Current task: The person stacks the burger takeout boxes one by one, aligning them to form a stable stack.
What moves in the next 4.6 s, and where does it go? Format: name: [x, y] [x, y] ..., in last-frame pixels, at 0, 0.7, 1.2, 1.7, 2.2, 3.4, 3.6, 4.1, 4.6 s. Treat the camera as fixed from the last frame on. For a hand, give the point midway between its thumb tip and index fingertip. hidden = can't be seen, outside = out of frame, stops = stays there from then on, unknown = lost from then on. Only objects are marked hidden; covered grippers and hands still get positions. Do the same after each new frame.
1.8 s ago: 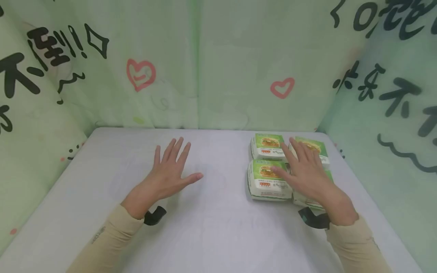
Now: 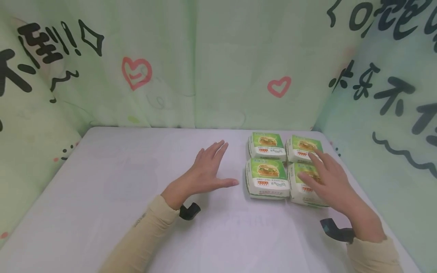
green and white burger box: [268, 178] [268, 178] [268, 178] [268, 178] [269, 178] [246, 174] [241, 173] [229, 172] [221, 176]
left hand: [238, 160] [253, 168] [261, 171] [265, 172] [265, 173] [243, 169] [238, 169] [226, 169] [219, 172]
right hand: [308, 162] [315, 169] [316, 177] [314, 180] unknown

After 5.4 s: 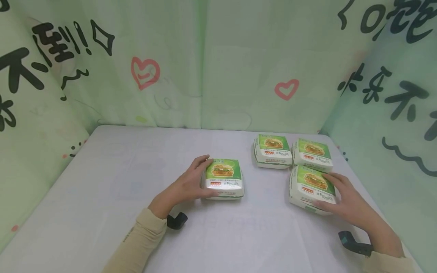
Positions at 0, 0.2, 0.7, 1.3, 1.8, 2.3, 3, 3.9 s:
green and white burger box: [312, 189] [312, 189] [309, 188] [296, 175] [279, 168] [264, 163] [255, 160] [232, 168]

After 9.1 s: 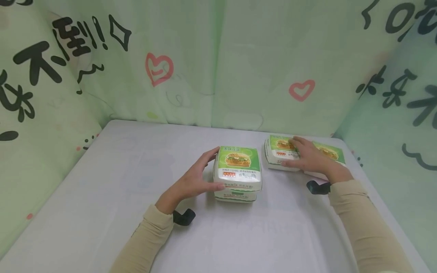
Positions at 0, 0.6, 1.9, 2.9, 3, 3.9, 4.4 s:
green and white burger box: [283, 152] [283, 153] [279, 154] [281, 149] [281, 147] [279, 133] [271, 137]
right hand: [288, 151] [289, 152] [288, 151] [290, 145] [291, 143] [291, 134] [283, 136]

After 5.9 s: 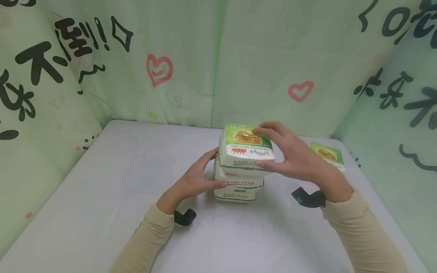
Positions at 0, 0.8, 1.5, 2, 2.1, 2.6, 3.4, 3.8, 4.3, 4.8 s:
right hand: [260, 148] [257, 150] [257, 150] [260, 150] [260, 150] [268, 147] [304, 140] [321, 140] [326, 153] [325, 158]

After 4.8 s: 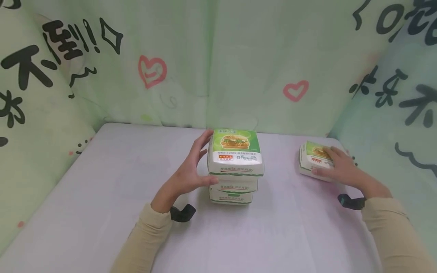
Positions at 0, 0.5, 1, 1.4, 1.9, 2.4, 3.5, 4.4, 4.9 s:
green and white burger box: [318, 161] [318, 161] [316, 161] [314, 163] [312, 163] [313, 162] [306, 147] [295, 131] [292, 124]
right hand: [321, 157] [324, 159] [324, 160] [325, 160] [323, 160] [324, 159] [317, 144] [312, 128] [309, 122]

